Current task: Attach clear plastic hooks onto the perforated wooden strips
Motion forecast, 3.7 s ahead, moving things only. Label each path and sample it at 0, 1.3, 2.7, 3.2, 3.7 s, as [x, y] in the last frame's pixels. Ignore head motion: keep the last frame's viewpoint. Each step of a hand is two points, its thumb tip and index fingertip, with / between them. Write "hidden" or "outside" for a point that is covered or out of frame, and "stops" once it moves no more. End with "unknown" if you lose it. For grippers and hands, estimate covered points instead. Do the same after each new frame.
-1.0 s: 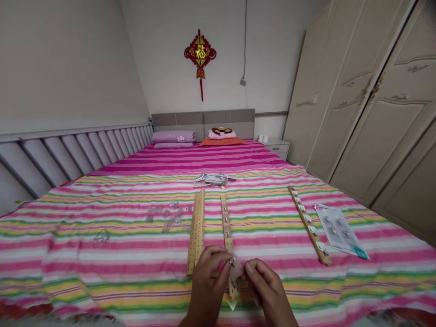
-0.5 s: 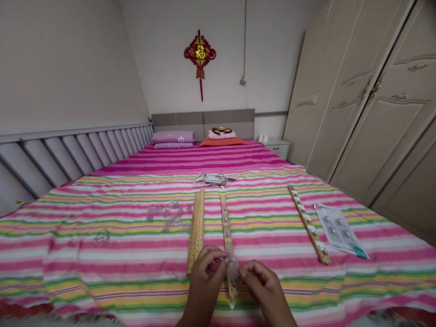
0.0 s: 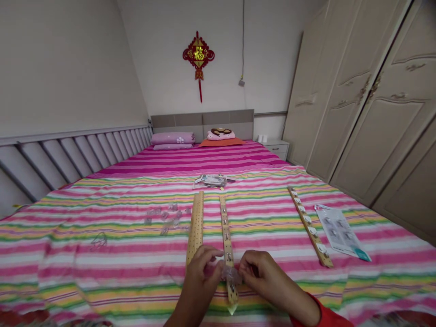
clear plastic adhesive hook: [231, 273] [223, 217] [223, 201] [223, 203] [222, 199]
left hand: [220, 262]/[225, 257] [220, 217]/[218, 224] unknown
right hand: [242, 271]/[246, 278] [227, 215]/[230, 223] [226, 199]/[227, 202] [226, 200]/[228, 203] [235, 206]/[236, 213]

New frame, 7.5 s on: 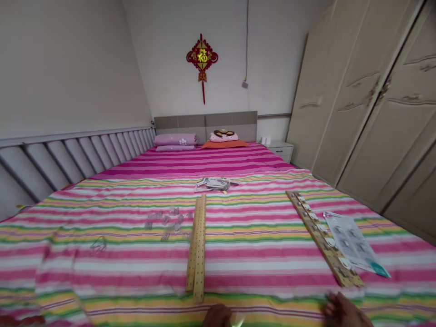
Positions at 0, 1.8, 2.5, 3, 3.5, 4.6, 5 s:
clear plastic adhesive hook: hidden hidden hidden [193, 237] [220, 257] [223, 264] [223, 267]

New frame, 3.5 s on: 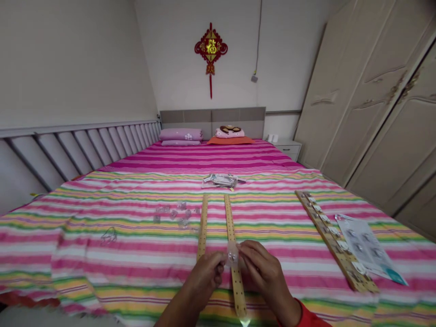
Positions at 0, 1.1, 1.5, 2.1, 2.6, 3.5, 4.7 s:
clear plastic adhesive hook: [232, 255] [235, 262] [234, 266] [231, 253] [242, 264] [239, 301] [239, 296]
left hand: [228, 255]/[221, 261] [223, 256]/[224, 253] [223, 260]/[229, 263] [224, 255]/[221, 256] [237, 269]/[236, 266] [234, 276]/[232, 287] [240, 278]/[233, 287]
right hand: [246, 255]/[235, 248] [245, 257]/[239, 260] [245, 261]/[237, 263] [243, 255]/[241, 255] [249, 260]/[250, 267] [243, 283]/[248, 293] [242, 275]/[248, 291]

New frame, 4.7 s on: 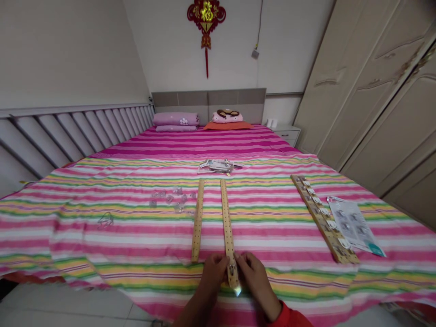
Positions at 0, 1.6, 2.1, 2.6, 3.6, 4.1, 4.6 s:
clear plastic adhesive hook: hidden hidden [185, 209] [196, 219] [231, 243] [237, 247] [237, 250]
left hand: [233, 255]/[226, 263] [187, 222]/[192, 208] [186, 213]/[188, 206] [193, 218]/[200, 214] [234, 248]/[232, 234] [235, 254]/[237, 239] [228, 248]/[238, 237]

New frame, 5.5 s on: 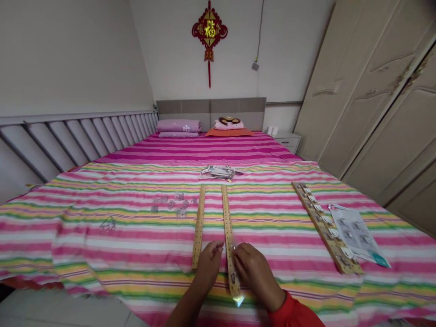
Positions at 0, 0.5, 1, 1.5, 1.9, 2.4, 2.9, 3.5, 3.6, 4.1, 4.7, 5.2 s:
clear plastic adhesive hook: hidden hidden hidden hidden hidden hidden [180, 212] [180, 212] [180, 212] [181, 212] [176, 217] [209, 228]
left hand: [224, 247]/[226, 243] [227, 237]/[225, 242] [228, 240]/[227, 242] [227, 241]/[226, 242] [226, 242]/[225, 241] [226, 241]/[223, 239] [226, 243]/[230, 241] [189, 219]/[189, 219] [181, 216]/[182, 214] [177, 215]/[180, 209] [176, 220]/[180, 218] [199, 234]/[208, 228]
right hand: [237, 254]/[234, 261] [235, 253]/[232, 260] [236, 253]/[230, 254] [236, 254]/[229, 254] [235, 254]/[228, 254] [233, 251]/[227, 247] [240, 250]/[228, 239] [243, 241]/[239, 239] [243, 242]/[239, 239] [242, 242]/[239, 241] [242, 241]/[240, 240] [238, 234]/[234, 238]

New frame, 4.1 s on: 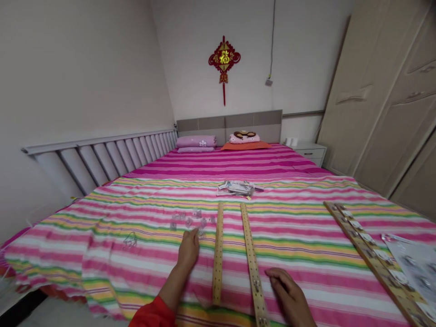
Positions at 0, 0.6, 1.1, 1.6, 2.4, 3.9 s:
clear plastic adhesive hook: [199, 232] [195, 237] [232, 256] [262, 289] [270, 309] [252, 254]
left hand: [195, 235]/[198, 228] [195, 241]/[199, 238] [221, 263]/[231, 256] [249, 293]/[259, 295] [257, 304]/[259, 304] [246, 254]/[250, 249]
right hand: [270, 276]/[266, 273] [270, 275]/[267, 273] [266, 268]/[261, 271] [264, 290]/[257, 269] [275, 296]/[276, 309] [255, 247]/[262, 257]

